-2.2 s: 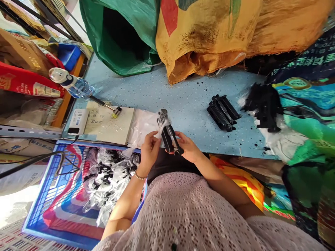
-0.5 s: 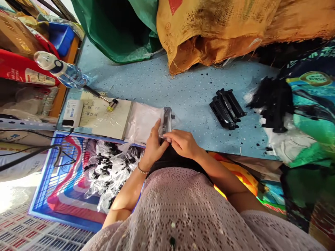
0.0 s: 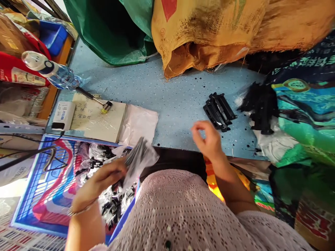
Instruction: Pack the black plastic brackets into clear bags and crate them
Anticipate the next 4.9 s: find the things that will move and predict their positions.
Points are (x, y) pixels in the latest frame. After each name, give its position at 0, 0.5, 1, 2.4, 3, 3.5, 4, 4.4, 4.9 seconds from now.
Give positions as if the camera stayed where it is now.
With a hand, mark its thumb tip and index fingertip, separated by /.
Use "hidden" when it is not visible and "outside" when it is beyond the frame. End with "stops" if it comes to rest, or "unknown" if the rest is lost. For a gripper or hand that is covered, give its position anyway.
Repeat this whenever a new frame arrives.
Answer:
black plastic bracket set: (134, 156) (76, 176) hidden hidden hidden hidden hidden hidden hidden
clear plastic bag: (140, 159) (77, 176) hidden hidden hidden hidden hidden hidden hidden
black plastic bracket set: (215, 116) (201, 121) (188, 124) (174, 115) (161, 125) (166, 115) (166, 128) (152, 119) (103, 177)
clear plastic bag: hidden hidden hidden hidden hidden (152, 123) (155, 118) (150, 115) (107, 173)
clear plastic bag: hidden hidden (143, 124) (157, 141) (161, 153) (171, 148) (170, 151) (170, 151) (168, 153)
left hand: (124, 171)/(127, 171) (98, 163)/(96, 166) (150, 127)/(148, 130) (146, 127)/(140, 127) (154, 131)/(155, 126) (148, 129)/(152, 119) (152, 131)/(158, 115) (158, 133)/(160, 127) (112, 168)/(110, 169)
right hand: (195, 133)/(191, 131) (209, 121)/(200, 115) (197, 122)/(193, 120) (172, 128)/(169, 124) (166, 133)/(163, 132) (171, 125)/(169, 126) (169, 131)/(168, 134) (169, 137)/(165, 131) (173, 146)/(173, 145)

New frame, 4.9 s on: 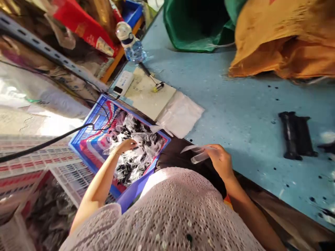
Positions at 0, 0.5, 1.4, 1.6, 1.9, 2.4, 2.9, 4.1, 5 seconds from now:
clear plastic bag: (198, 153) (202, 152) (231, 129) (216, 130) (219, 144) (230, 129) (242, 128) (228, 114) (256, 107)
black plastic bracket set: (296, 135) (296, 135) (296, 135) (296, 135) (296, 135) (296, 135) (296, 135) (232, 129) (253, 121)
left hand: (141, 141)/(138, 141) (141, 133)/(139, 131) (223, 137)/(217, 126) (210, 133)/(208, 123) (205, 143)/(213, 138) (220, 118)/(220, 112) (226, 121)/(228, 122) (215, 131)/(244, 125) (228, 126)/(230, 123)
right hand: (207, 149)/(205, 148) (210, 144)/(212, 146) (237, 138)/(229, 141) (232, 134)/(224, 136) (235, 139)/(245, 115) (238, 123)/(242, 118) (275, 123)/(267, 122) (239, 132)/(228, 125) (248, 130)/(243, 129)

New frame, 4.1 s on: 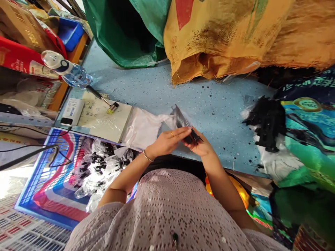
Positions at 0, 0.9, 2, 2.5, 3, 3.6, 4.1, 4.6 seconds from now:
clear plastic bag: (177, 120) (193, 110) (91, 171) hidden hidden hidden hidden hidden
black plastic bracket set: (187, 130) (198, 119) (89, 172) hidden hidden hidden hidden hidden
yellow woven sack with green stripe: (217, 40) (217, 40) (217, 40) (217, 40) (217, 40) outside outside (208, 15)
left hand: (174, 137)/(188, 128) (180, 130)/(181, 127) (95, 167)/(93, 166) (115, 150)/(114, 149) (152, 131)/(155, 127) (190, 4)/(191, 3) (175, 69)/(178, 71) (180, 76)/(176, 72)
right hand: (190, 132)/(184, 127) (195, 128)/(193, 128) (163, 141)/(163, 141) (165, 141)/(164, 140) (164, 142)/(163, 144) outside outside (235, 10)/(222, 29)

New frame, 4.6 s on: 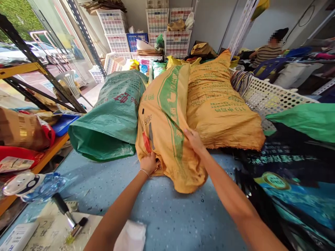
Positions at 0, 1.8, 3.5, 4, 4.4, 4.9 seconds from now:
yellow woven sack with green stripe: (169, 125) (168, 111) (164, 122) stops
green and blue printed sack: (296, 171) (296, 171) outside outside outside outside
bunch of black plastic brackets: hidden hidden (276, 222) (276, 222) (259, 202) (203, 183)
left hand: (159, 159)/(156, 155) (148, 122)/(148, 122) outside/(178, 227) (250, 233)/(255, 217) (284, 196)/(262, 176) (216, 174)/(204, 154)
right hand: (183, 129)/(180, 132) (185, 124)/(185, 124) outside outside outside outside

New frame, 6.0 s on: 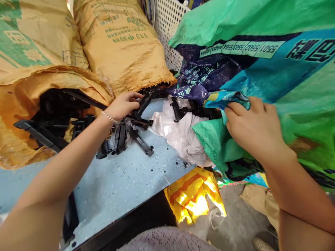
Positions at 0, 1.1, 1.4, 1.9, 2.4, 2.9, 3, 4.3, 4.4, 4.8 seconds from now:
green and blue printed sack: (264, 73) (208, 122) stops
black plastic bracket: (70, 218) (28, 209) (56, 132) hidden hidden hidden hidden hidden hidden hidden
black plastic bracket: hidden (136, 144) (140, 151) (140, 125) (127, 128) (116, 152) (109, 157) (33, 236) stops
crumpled clear plastic bag: hidden hidden hidden (115, 133) (20, 149) (52, 108) (38, 112) (43, 120) stops
black plastic bracket: hidden hidden hidden hidden hidden hidden hidden (80, 146) (61, 161) (70, 191)
left hand: (138, 107)/(142, 98) (63, 197)/(56, 176) (91, 138)/(90, 123) (109, 140)/(115, 144) outside (68, 121)/(75, 115) (74, 131)/(77, 120) (92, 188)/(96, 176) (68, 186)/(87, 171) (82, 209)/(77, 190)
right hand: (231, 114)/(230, 114) (142, 141)/(139, 133) (146, 147)/(146, 140) (144, 125)/(144, 117) (135, 133)/(136, 122) (134, 144)/(131, 146) (127, 150)/(125, 147) (91, 135)/(101, 142) (84, 155)/(96, 162) (86, 173)/(99, 179)

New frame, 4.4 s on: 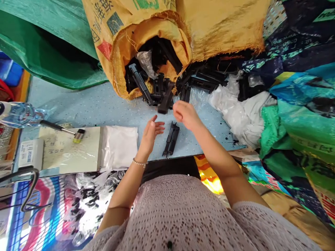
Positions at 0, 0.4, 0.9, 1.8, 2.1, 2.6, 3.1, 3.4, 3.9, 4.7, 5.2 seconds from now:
black plastic bracket: (166, 98) (168, 122) (161, 136) (154, 130) (153, 139) (157, 135) (150, 130) (149, 132) (167, 143) stops
black plastic bracket: (141, 84) (141, 84) (141, 84) (141, 84) (141, 84) (141, 84) (141, 84) (141, 84) (143, 86) (149, 131) (158, 143)
left hand: (156, 121)/(160, 117) (170, 137)/(162, 125) (164, 130)/(163, 127) (157, 127)/(143, 112) (154, 122)/(157, 123) (160, 140)/(142, 115) unknown
right hand: (170, 102)/(173, 111) (170, 115)/(170, 125) (167, 117)/(169, 128) (160, 145)/(164, 158) (159, 159)/(165, 153) (161, 149)/(167, 161) (160, 149)/(165, 158) (159, 144)/(164, 143) (148, 100)/(150, 96) (156, 138)/(161, 140) (159, 85)/(162, 81)

